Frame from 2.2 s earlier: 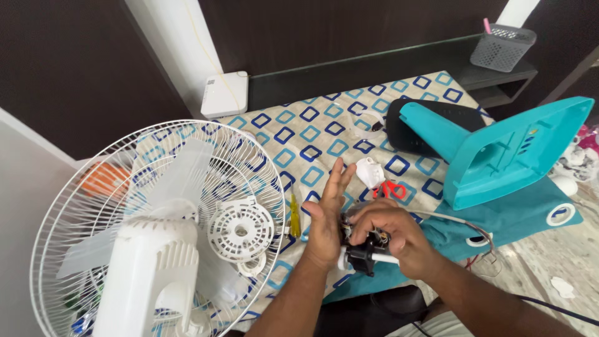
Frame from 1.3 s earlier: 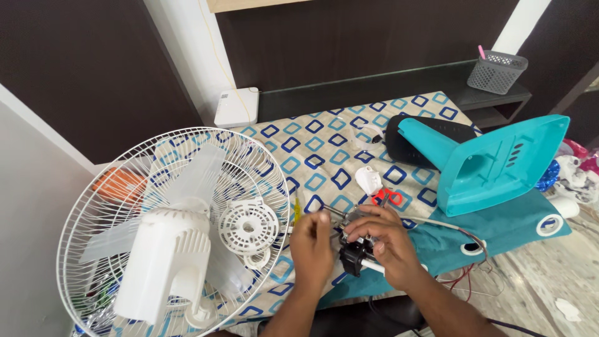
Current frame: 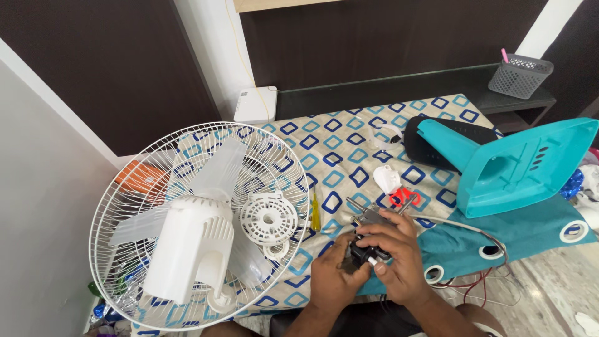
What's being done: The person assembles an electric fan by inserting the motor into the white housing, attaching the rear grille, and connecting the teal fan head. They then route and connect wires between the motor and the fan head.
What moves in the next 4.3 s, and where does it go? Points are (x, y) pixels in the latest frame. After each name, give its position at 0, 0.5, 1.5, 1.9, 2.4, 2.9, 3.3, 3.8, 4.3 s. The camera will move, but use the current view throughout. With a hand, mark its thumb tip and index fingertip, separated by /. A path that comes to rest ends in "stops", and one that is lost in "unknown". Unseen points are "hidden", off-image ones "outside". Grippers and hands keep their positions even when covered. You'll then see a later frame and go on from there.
left hand: (369, 262)/(356, 234) (367, 264)/(353, 232) (367, 265)/(352, 233) (364, 262)/(331, 220) (349, 257)/(332, 235) (363, 267)/(332, 231) (350, 256)/(326, 235) (373, 251)/(362, 240) (384, 253)/(359, 237)
right hand: (375, 264)/(362, 242) (406, 263)/(367, 239) (389, 268)/(387, 289) (404, 242)/(412, 218) (386, 252)/(405, 214) (377, 257)/(389, 205) (369, 261)/(394, 210) (387, 247)/(408, 243) (399, 246)/(378, 251)

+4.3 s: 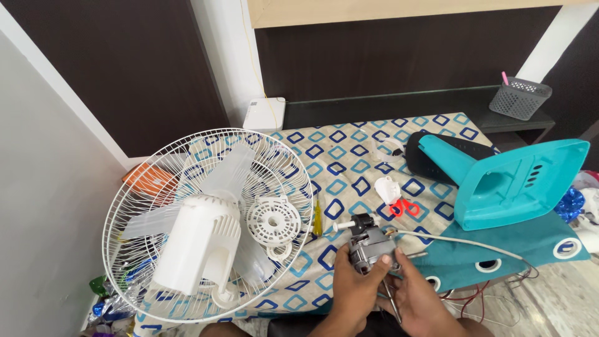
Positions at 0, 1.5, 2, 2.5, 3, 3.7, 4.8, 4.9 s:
grey metal fan motor: (371, 247) (397, 242) (396, 250) (414, 258) (410, 264) (406, 272) (408, 250) hidden
white vented motor housing: (198, 243) (207, 239) (219, 205) (315, 203) (356, 214) (376, 230) (369, 227) (372, 224)
grey sleeved motor cable: (468, 242) hidden hidden hidden (464, 265) hidden hidden hidden
left hand: (385, 258)/(362, 243) (231, 241)/(182, 196) (209, 210)/(188, 186) (332, 208)/(259, 202) (376, 218)/(304, 202) (357, 222)/(351, 214) (358, 221)/(350, 213) (371, 226)/(348, 220)
right hand: (400, 254)/(379, 259) (419, 243)/(401, 231) (421, 255)/(398, 237) (432, 274)/(432, 245) (399, 288)/(414, 252) (415, 252)/(405, 242) (395, 260)/(412, 248) (398, 254)/(409, 240)

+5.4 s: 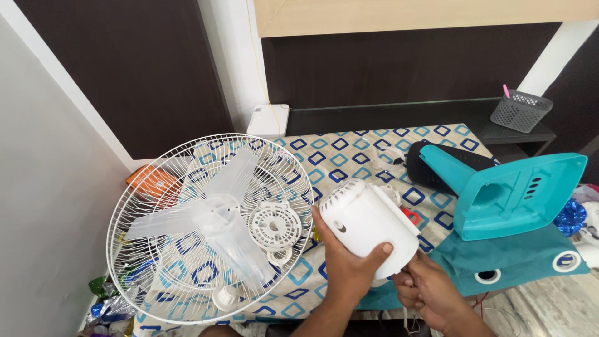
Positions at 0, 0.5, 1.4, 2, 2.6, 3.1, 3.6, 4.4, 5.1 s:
white vented motor housing: (370, 227) (377, 237) (376, 215) (370, 203) stops
grey sleeved motor cable: hidden hidden (425, 268) (419, 264) (402, 242) (411, 246) (418, 211) (403, 242) (382, 257)
left hand: (389, 244)/(315, 209) (381, 240)/(329, 210) (360, 225)/(361, 213) (365, 234)/(352, 207) (352, 234)/(344, 213) (387, 243)/(369, 200) (385, 243)/(366, 204) (384, 242)/(359, 204) (370, 247)/(360, 207)
right hand: (408, 249)/(394, 254) (402, 259)/(396, 256) (377, 242)/(392, 225) (374, 246)/(394, 226) (388, 259)/(403, 239) (410, 252)/(419, 249) (420, 215)/(425, 210) (400, 243)/(404, 247) (381, 262)/(377, 259)

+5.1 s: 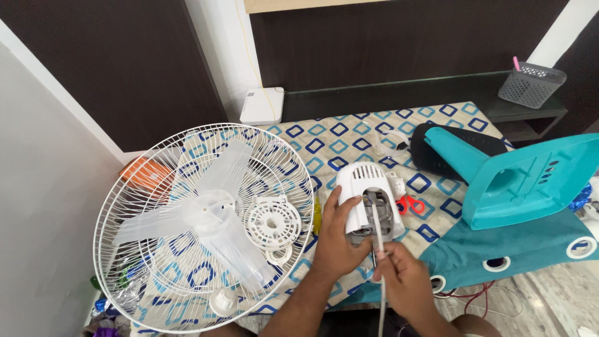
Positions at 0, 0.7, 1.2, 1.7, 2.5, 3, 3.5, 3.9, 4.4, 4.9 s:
round white perforated cover: (272, 223) (272, 223) (272, 223) (272, 223) (272, 223) (272, 223) (272, 223) (272, 222) (265, 204) (372, 250)
grey sleeved motor cable: (381, 248) (364, 262) (350, 301) (348, 291) (338, 323) (345, 312) (340, 290) (339, 321) stops
left hand: (368, 241)/(357, 200) (358, 228)/(359, 198) (356, 227)/(340, 196) (348, 246)/(342, 251) (350, 251)/(340, 223) (352, 249)/(346, 218) (360, 270)/(354, 245) (261, 250)/(273, 222) (248, 224)/(248, 214) (340, 250)/(347, 248)
right hand: (380, 256)/(376, 252) (352, 295)/(353, 269) (378, 256)/(386, 266) (371, 237)/(366, 252) (373, 240)/(375, 256) (370, 233)/(373, 251) (372, 241)/(379, 253) (380, 245)/(383, 253) (407, 246)/(404, 253) (409, 265)/(397, 248)

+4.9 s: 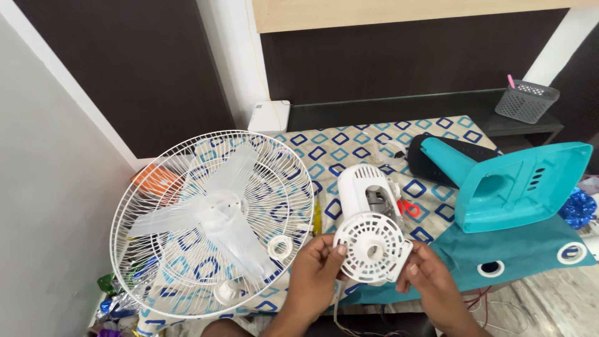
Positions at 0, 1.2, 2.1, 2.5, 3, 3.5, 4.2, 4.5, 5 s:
round white perforated cover: (373, 249) (383, 283) (381, 260) (381, 257) (383, 247) (387, 243) (386, 240) (387, 241) (382, 244)
grey sleeved motor cable: (337, 301) (337, 301) (353, 251) (357, 241) (365, 228) (366, 227) (356, 241) (369, 231) (401, 186)
left hand: (342, 246)/(349, 245) (361, 286)/(358, 283) (362, 277)/(350, 233) (364, 276)/(360, 227) (373, 269)/(360, 241) (381, 269)/(356, 244) (367, 258)/(349, 238) (369, 244)/(363, 235) (392, 199)/(394, 192)
right hand: (408, 264)/(397, 248) (398, 290)/(401, 283) (396, 263)/(397, 256) (394, 256)/(394, 244) (390, 244)/(392, 227) (397, 247)/(410, 237) (401, 240)/(408, 228) (399, 240)/(406, 230) (396, 240)/(404, 228)

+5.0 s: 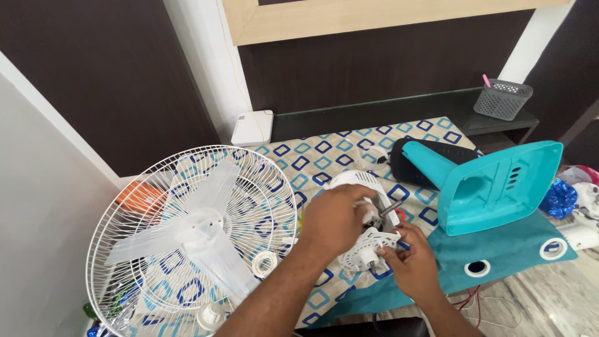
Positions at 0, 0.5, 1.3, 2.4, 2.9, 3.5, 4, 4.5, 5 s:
grey metal fan motor: (376, 216) (376, 216) (376, 216) (372, 210) (365, 203) (366, 218) (365, 216) (372, 203) (370, 215)
white vented motor housing: (362, 192) (362, 192) (362, 192) (356, 201) (350, 197) (349, 205) (349, 205) (354, 200) (360, 188)
round white perforated cover: (368, 252) (368, 253) (368, 256) (367, 243) (360, 232) (364, 243) (364, 237) (371, 230) (369, 217)
grey sleeved motor cable: (369, 202) (379, 165) (438, 146) (395, 156) stops
left hand: (370, 209)/(371, 202) (357, 150)/(362, 145) (383, 155)/(414, 129) (364, 250)/(343, 200) (358, 234)/(335, 200) (367, 242)/(337, 204) (364, 234)/(342, 204) (365, 227)/(345, 200) (349, 199)/(337, 195)
right hand: (381, 247)/(389, 235) (382, 252)/(383, 238) (381, 255)/(383, 248) (374, 259)/(385, 218) (374, 238)/(382, 213) (371, 244)/(381, 218) (371, 236)/(376, 220) (378, 229)/(378, 218) (378, 200)/(378, 205)

